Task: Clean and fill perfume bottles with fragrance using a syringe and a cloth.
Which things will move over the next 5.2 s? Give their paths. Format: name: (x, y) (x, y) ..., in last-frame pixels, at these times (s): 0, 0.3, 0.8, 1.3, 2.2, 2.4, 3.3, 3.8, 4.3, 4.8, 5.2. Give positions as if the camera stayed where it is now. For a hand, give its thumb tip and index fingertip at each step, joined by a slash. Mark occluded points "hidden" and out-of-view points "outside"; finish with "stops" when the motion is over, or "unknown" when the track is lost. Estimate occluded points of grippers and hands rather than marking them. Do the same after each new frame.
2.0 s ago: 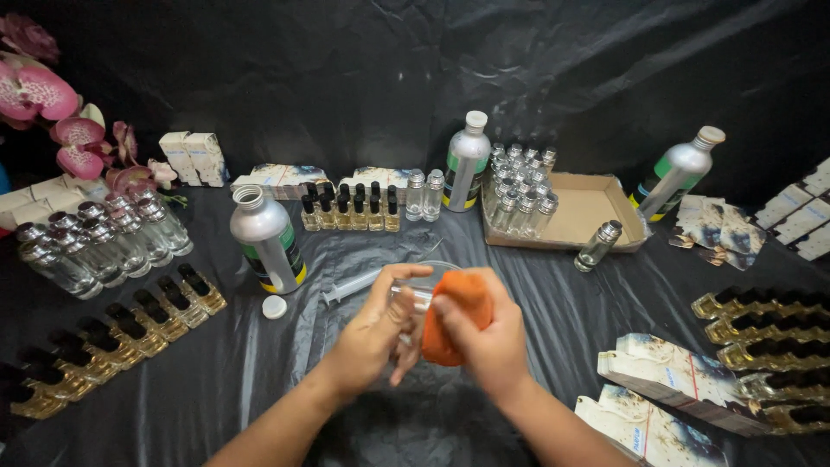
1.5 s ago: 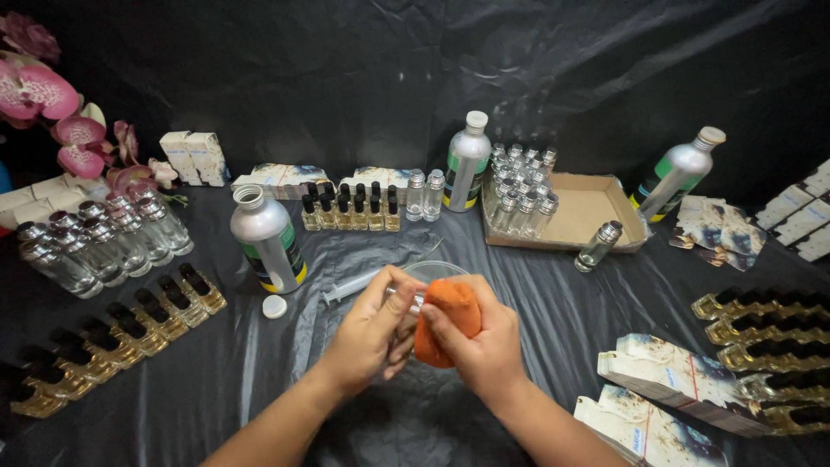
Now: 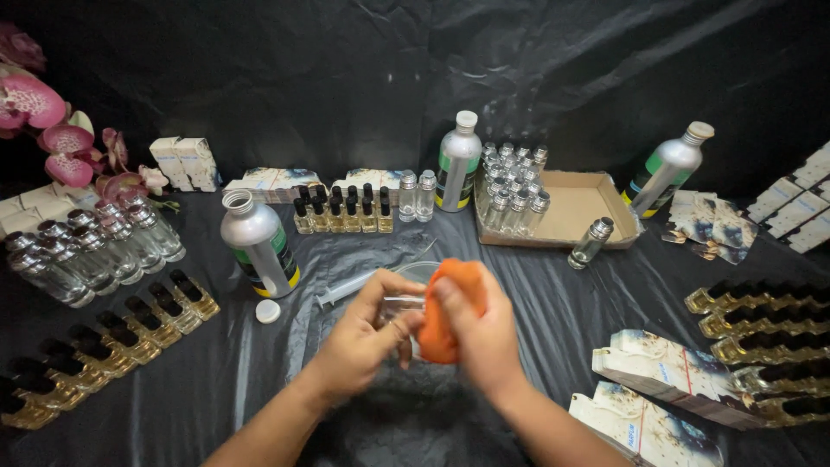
orange cloth: (450, 309) (453, 303) (449, 316) (438, 322) (450, 317) (436, 326) (438, 322) (443, 315) (451, 311) stops
clear glass perfume bottle: (406, 309) (408, 314) (409, 316) (396, 304) (401, 325) (393, 334) (398, 302) (401, 299) (407, 301) stops
left hand: (415, 312)/(419, 295) (419, 313)/(422, 297) (411, 294)/(419, 309) (412, 302)/(413, 305) (426, 346)/(429, 314) (411, 353)/(418, 327) (404, 294)/(403, 299) (405, 290)/(412, 293) (410, 307)/(418, 292) stops
right hand: (437, 291)/(439, 282) (442, 281)/(442, 280) (429, 315)/(440, 287) (428, 308)/(436, 287) (428, 313)/(442, 283) (414, 327)/(432, 289) (415, 318)/(429, 287) (423, 302)/(429, 284) (433, 294)/(435, 279) (431, 298)/(435, 279) (434, 303)/(437, 279)

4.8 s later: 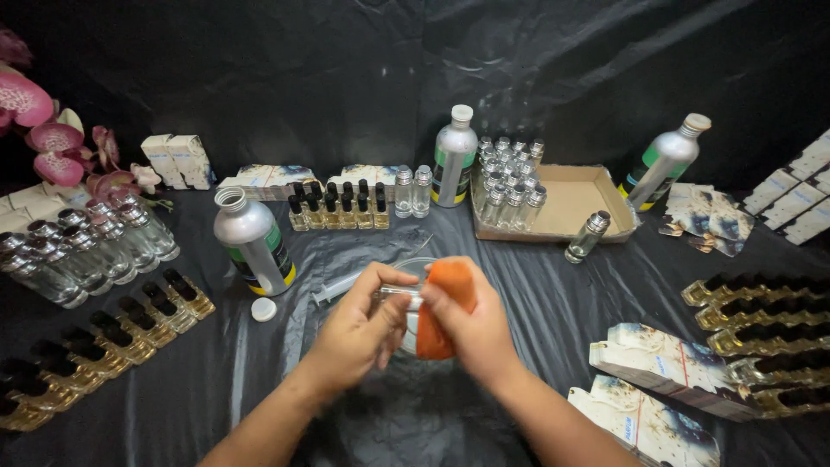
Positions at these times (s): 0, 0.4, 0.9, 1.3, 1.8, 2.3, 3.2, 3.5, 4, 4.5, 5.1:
clear glass perfume bottle: (402, 298) (404, 299) (405, 299) (403, 296) (402, 293) (408, 303) (406, 307) (407, 311) (406, 305) (416, 306) (388, 311)
left hand: (406, 296)/(413, 291) (405, 299)/(417, 289) (390, 278)/(413, 287) (407, 290)/(414, 290) (403, 291)/(413, 287) (398, 286)/(407, 305) (401, 288)/(420, 293) (418, 317)/(426, 293) (412, 309)/(419, 288) (409, 308)/(421, 292) (409, 316)/(405, 286)
right hand: (424, 295)/(429, 275) (427, 300)/(431, 275) (415, 321)/(431, 280) (426, 294)/(432, 273) (418, 295)/(430, 279) (419, 310)/(430, 279) (420, 310)/(432, 280) (455, 270)/(435, 272) (449, 273)/(434, 272) (471, 257)/(423, 281) (441, 286)/(445, 268)

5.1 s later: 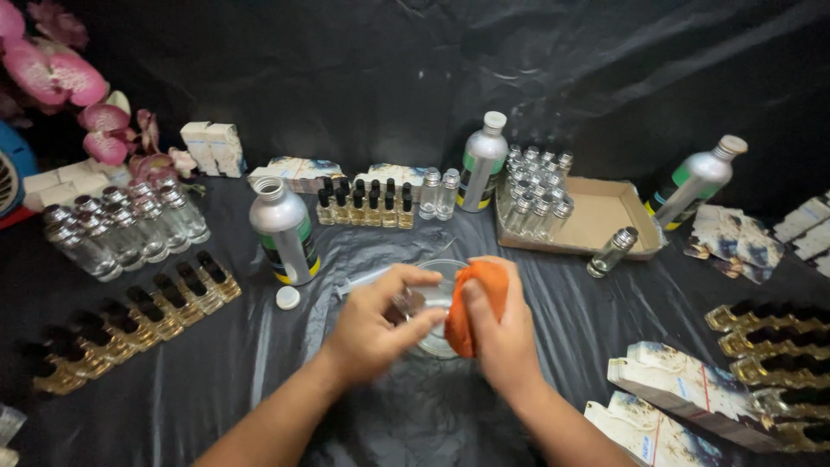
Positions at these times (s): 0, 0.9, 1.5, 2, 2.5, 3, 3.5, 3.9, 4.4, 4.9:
orange cloth: (473, 301) (382, 405) (407, 400) stops
clear glass perfume bottle: (418, 306) (385, 268) (375, 273) (379, 278) (382, 283) (402, 286) (403, 285) (407, 289) (420, 311) (426, 324)
spray pump with dip tube: hidden (507, 329) (506, 330) (507, 331) (542, 299) (517, 272) (499, 279) (489, 286) (458, 308) (466, 320)
left hand: (438, 313)/(435, 284) (390, 263)/(389, 255) (384, 259)/(378, 269) (390, 264)/(382, 273) (402, 266)/(390, 276) (432, 296)/(412, 280) (432, 297)/(412, 283) (434, 301)/(417, 280) (433, 327)/(424, 303) (444, 342)/(443, 323)
right hand: (470, 286)/(474, 269) (373, 428)/(377, 373) (502, 353)/(506, 332) (495, 335)/(496, 334) (536, 309)/(536, 303) (511, 276)/(518, 258) (495, 282)/(493, 267) (483, 292)/(480, 276) (455, 317)/(452, 301) (469, 310)/(480, 329)

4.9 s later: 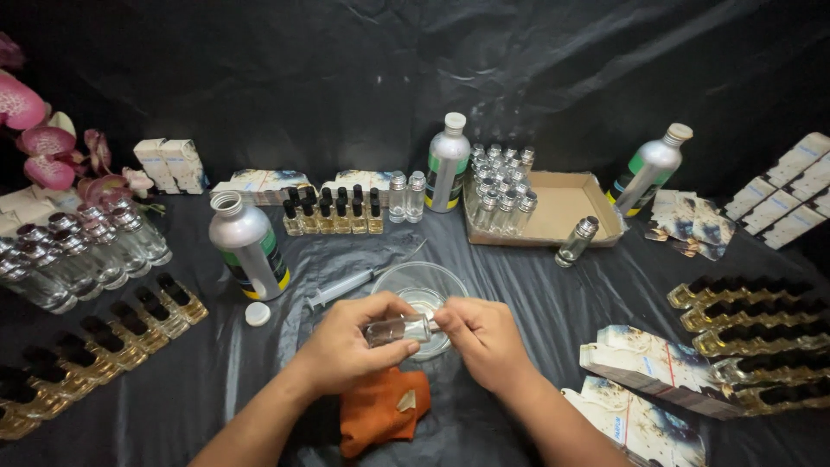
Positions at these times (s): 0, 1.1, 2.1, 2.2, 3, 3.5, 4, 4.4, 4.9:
clear glass perfume bottle: (396, 330) (415, 331) (393, 308) (399, 313) (418, 305) (574, 144) (538, 161) (532, 165) (527, 165)
spray pump with dip tube: (434, 323) (448, 321) (426, 291) (434, 299) hidden hidden hidden hidden hidden
silver bottle cap: hidden hidden (490, 277) (459, 287) (456, 295) (590, 126) (545, 145) (539, 152) (529, 154)
left hand: (415, 346)/(413, 328) (436, 350)/(432, 316) (409, 320)/(406, 287) (416, 328)/(412, 292) (419, 330)/(409, 288) (407, 313)/(408, 284) (400, 302)/(401, 279) stops
right hand: (437, 312)/(450, 330) (448, 297)/(460, 334) (486, 287)/(489, 269) (461, 298)/(455, 274) (441, 310)/(449, 280) (569, 150)/(582, 119) (544, 161)/(543, 143) (542, 175)/(532, 158) (564, 217)/(573, 188)

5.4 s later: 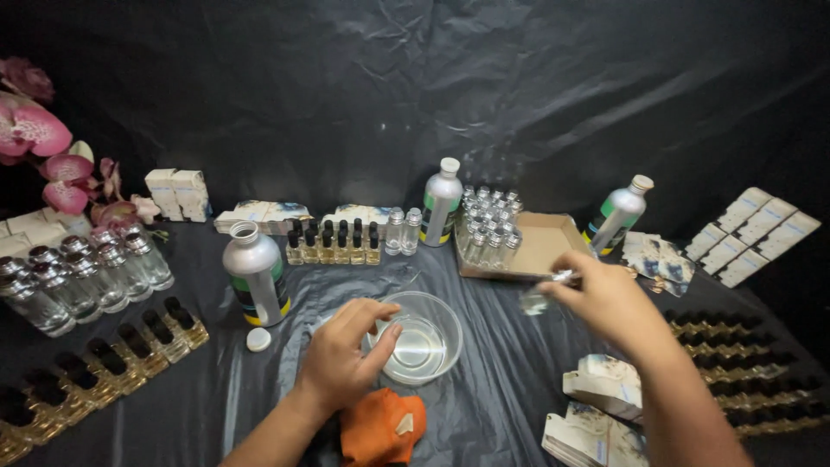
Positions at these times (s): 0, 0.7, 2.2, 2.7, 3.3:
clear glass perfume bottle with silver top: (547, 292) (415, 347) (415, 337) stops
left hand: (395, 331)/(399, 312) (421, 348)/(418, 358) (416, 352)/(423, 322) (410, 342)/(422, 326) (393, 323)/(407, 332)
right hand: (540, 291)/(549, 282) (438, 325)/(454, 351) (445, 323)/(456, 357) (443, 329)/(448, 358) (435, 342)/(433, 343)

